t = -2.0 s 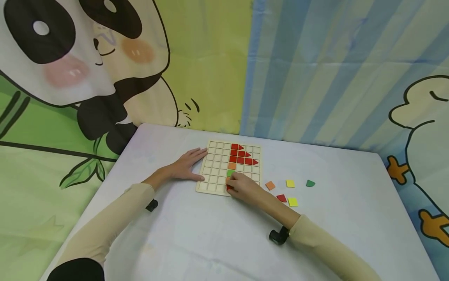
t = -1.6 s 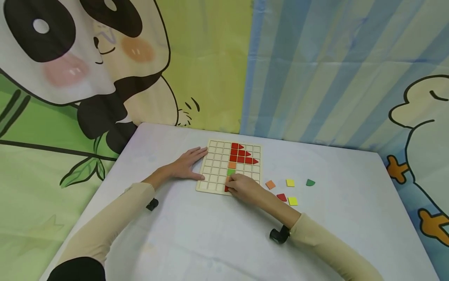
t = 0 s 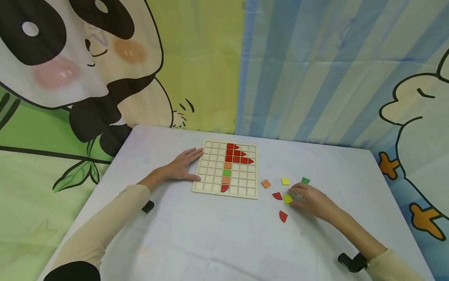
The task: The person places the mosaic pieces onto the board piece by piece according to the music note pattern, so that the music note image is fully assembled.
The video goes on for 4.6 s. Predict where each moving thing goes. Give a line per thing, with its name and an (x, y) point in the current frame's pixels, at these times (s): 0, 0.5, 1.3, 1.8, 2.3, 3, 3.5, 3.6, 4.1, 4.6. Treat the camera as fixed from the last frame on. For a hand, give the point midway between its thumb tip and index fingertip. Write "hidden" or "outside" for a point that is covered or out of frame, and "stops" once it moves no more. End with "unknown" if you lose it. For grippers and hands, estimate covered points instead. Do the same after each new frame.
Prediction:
yellow square tile: (288, 199) (287, 198) (288, 197) (289, 190) (278, 181) (231, 185) (216, 186) stops
right hand: (288, 200) (287, 201) (287, 201) (288, 194) (276, 186) (229, 188) (213, 190) stops

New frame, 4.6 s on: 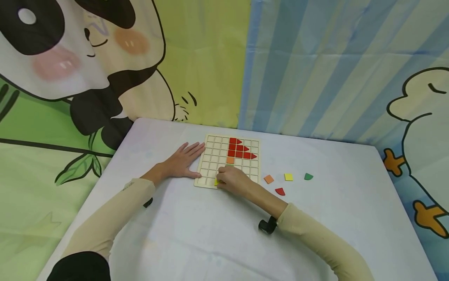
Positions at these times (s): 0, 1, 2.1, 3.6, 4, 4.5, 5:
right hand: (216, 187) (216, 188) (271, 178) (289, 178) stops

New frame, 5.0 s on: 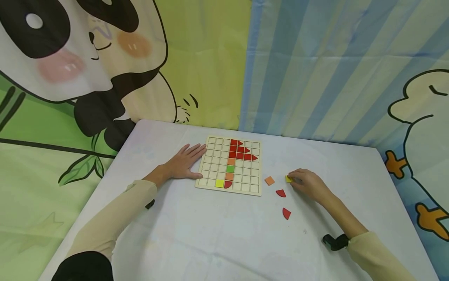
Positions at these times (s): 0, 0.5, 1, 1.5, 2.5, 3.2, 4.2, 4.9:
yellow square tile: (288, 179) (277, 170) (229, 175) (220, 176) stops
right hand: (289, 182) (275, 174) (229, 176) (218, 179) (218, 181) (218, 181) (302, 182) (308, 184)

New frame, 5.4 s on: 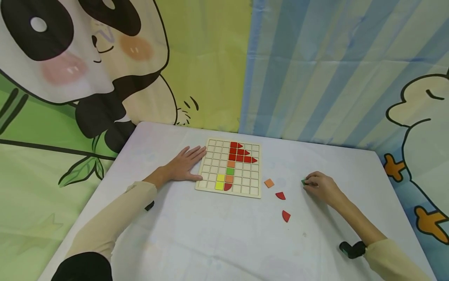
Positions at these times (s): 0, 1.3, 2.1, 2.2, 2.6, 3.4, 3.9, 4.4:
green quarter-circle tile: (304, 182) (301, 181) (235, 167) (229, 168) (223, 168) stops
right hand: (304, 187) (299, 184) (230, 170) (224, 171) (217, 172) (219, 174) (218, 171) (255, 164)

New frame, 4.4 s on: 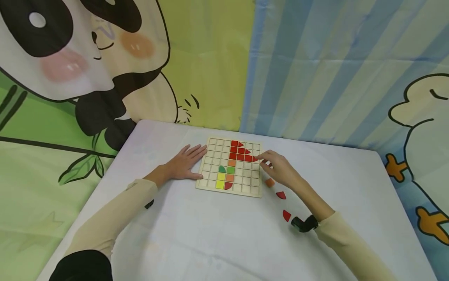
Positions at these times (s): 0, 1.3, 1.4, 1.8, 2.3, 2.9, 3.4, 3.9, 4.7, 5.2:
red quarter-circle tile: (286, 215) (287, 211) (288, 210) (286, 206) (283, 203) (242, 190) (211, 183) stops
right hand: (256, 163) (281, 216) (281, 216) (282, 210) (280, 206) (240, 195) (208, 187) (207, 187) (210, 188) (227, 189)

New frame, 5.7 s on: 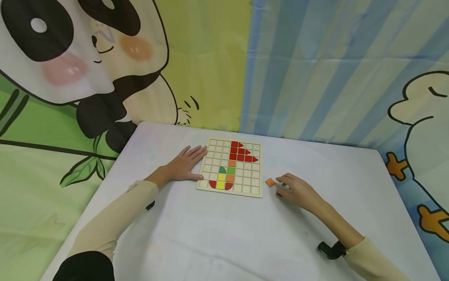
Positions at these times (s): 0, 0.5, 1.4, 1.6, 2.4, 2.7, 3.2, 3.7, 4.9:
orange square tile: (270, 182) (270, 182) (269, 182) (269, 182) (268, 183) (268, 183) (232, 178) (215, 175) (213, 176)
right hand: (275, 188) (281, 194) (266, 187) (266, 188) (266, 186) (266, 185) (229, 180) (210, 178) (209, 179)

